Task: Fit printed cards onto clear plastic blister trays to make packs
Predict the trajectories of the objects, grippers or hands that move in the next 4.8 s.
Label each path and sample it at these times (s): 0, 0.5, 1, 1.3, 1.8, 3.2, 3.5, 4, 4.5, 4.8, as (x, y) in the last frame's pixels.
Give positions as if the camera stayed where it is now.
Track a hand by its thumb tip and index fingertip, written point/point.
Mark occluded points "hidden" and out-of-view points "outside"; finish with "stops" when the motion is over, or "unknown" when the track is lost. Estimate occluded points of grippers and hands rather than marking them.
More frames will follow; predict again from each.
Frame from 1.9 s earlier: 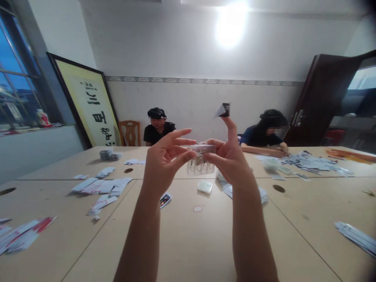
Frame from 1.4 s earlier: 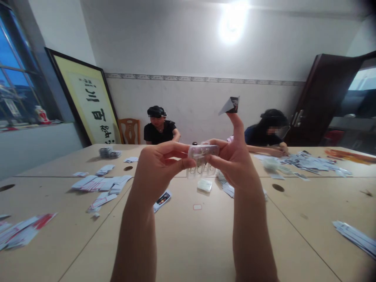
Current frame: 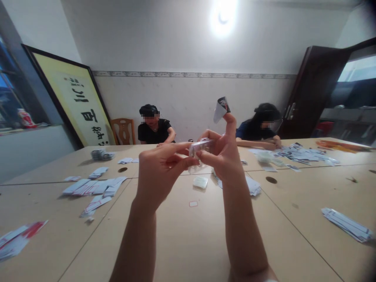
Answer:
clear plastic case of fishing hooks: (200, 155) (198, 160) (196, 159) (190, 144) (193, 134) stops
black printed label card: (222, 109) (213, 108) (213, 107) (247, 101) (241, 104) (236, 105) (237, 105) (234, 106) stops
left hand: (200, 158)/(195, 145) (193, 160)/(189, 147) (197, 157)/(189, 146) (189, 147)/(183, 138) (196, 145)/(191, 141) stops
right hand: (195, 153)/(217, 117) (187, 157)/(211, 111) (193, 155)/(210, 111) (198, 138)/(240, 105) (198, 142)/(238, 109) (196, 144)/(232, 113) (197, 144)/(233, 112) (196, 143)/(232, 113) (199, 144)/(231, 112) (196, 142)/(231, 112)

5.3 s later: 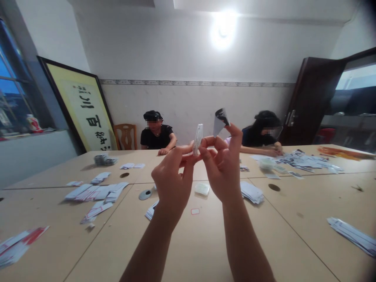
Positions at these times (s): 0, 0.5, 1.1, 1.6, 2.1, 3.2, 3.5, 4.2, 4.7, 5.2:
clear plastic case of fishing hooks: (198, 139) (199, 141) (200, 140) (198, 140) (198, 140) (203, 143) (204, 142) (205, 142) stops
black printed label card: (221, 121) (220, 123) (221, 123) (225, 120) (225, 120) (241, 117) (247, 115) (247, 113) (247, 115) (245, 116)
left hand: (196, 153)/(197, 148) (198, 153)/(199, 147) (200, 154)/(198, 146) (200, 154)/(194, 144) (198, 153)/(196, 145) (204, 155)/(203, 150) (204, 154)/(204, 146) (205, 155)/(205, 149) (208, 157)/(207, 149) (210, 156)/(206, 148)
right hand: (201, 150)/(221, 126) (202, 148)/(218, 130) (203, 148)/(218, 131) (203, 147)/(223, 127) (200, 149)/(224, 126) (207, 153)/(239, 122) (208, 153)/(245, 121) (208, 153)/(246, 117) (210, 154)/(247, 119) (211, 155)/(245, 121)

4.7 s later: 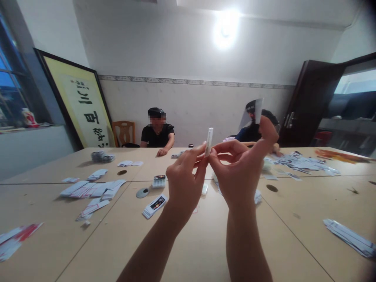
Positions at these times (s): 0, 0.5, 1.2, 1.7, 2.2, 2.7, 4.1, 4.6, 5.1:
clear plastic case of fishing hooks: (210, 141) (209, 141) (206, 140) (205, 139) (206, 141) (204, 141) (96, 127) (73, 131) (72, 133)
black printed label card: (251, 113) (249, 114) (250, 112) (243, 114) (249, 115) (251, 113) (282, 112) (270, 113) (264, 113)
left hand: (209, 155)/(209, 147) (211, 155)/(208, 146) (210, 154)/(203, 143) (208, 153)/(206, 143) (210, 156)/(206, 144) (209, 156)/(203, 143) (97, 140)/(76, 129) (74, 149)/(45, 139) (73, 150)/(46, 139)
right hand: (211, 153)/(251, 117) (213, 154)/(249, 120) (214, 152)/(248, 118) (210, 150)/(243, 119) (213, 150)/(249, 119) (213, 151)/(251, 119) (238, 138)/(273, 118) (225, 142)/(263, 119) (221, 147)/(257, 120)

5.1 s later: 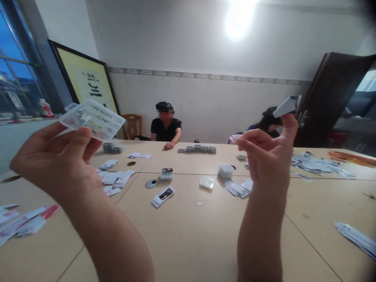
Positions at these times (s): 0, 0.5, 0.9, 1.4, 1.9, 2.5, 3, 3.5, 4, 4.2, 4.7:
clear plastic case of fishing hooks: (93, 120) (104, 122) (103, 123) (120, 126) (182, 143) (196, 147) (195, 140) stops
black printed label card: (288, 106) (263, 104) (268, 111) (226, 125) (215, 143) (210, 144) (213, 141) (214, 148) (211, 152) stops
left hand: (94, 137)/(70, 124) (103, 135)/(84, 122) (103, 135)/(84, 124) (116, 133)/(102, 122) (178, 140)/(170, 127) (193, 139)/(196, 140) (207, 148)/(199, 133) (213, 152)/(202, 131) (203, 148)/(198, 135) (203, 149)/(199, 134) (206, 151)/(199, 134)
right hand: (237, 141)/(277, 114) (224, 142)/(258, 112) (237, 138)/(264, 118) (232, 130)/(228, 132) (209, 146)/(218, 143) (208, 154)/(212, 141) (207, 153)/(215, 139) (206, 149)/(208, 151) (198, 158)/(206, 153) (199, 155)/(206, 153) (200, 155)/(206, 154)

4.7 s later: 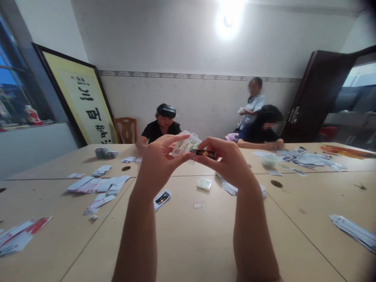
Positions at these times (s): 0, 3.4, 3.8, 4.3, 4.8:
clear plastic case of fishing hooks: (187, 145) (199, 157) (195, 153) stops
black printed label card: (204, 154) (212, 124) (219, 124) (205, 145) (209, 151)
right hand: (192, 158)/(198, 156) (199, 145)/(215, 122) (213, 131)/(223, 121) (199, 143)/(201, 147) (197, 148)/(199, 152)

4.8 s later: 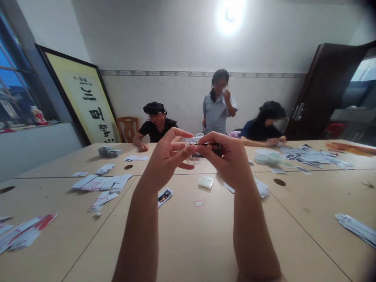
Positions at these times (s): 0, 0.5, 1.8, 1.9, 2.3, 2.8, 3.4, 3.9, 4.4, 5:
clear plastic case of fishing hooks: (197, 151) (203, 155) (207, 156) (207, 156) (207, 156) (207, 156) (206, 156) (202, 154) stops
black printed label card: (209, 149) (209, 150) (216, 154) (216, 154) (216, 154) (216, 154) (215, 154) (211, 153) stops
left hand: (200, 147)/(191, 140) (195, 140)/(197, 142) (202, 148)/(203, 144) (204, 150)/(204, 146) (207, 151)/(205, 146) (210, 150)/(205, 147) (208, 148)/(204, 147) (202, 148)/(199, 146) stops
right hand: (197, 146)/(199, 150) (200, 145)/(203, 151) (206, 148)/(208, 154) (206, 147)/(208, 153) (208, 148)/(208, 153) (207, 149)/(207, 154) (206, 149)/(206, 154) (202, 146)/(202, 152) (201, 147)/(201, 153) (199, 148)/(202, 155)

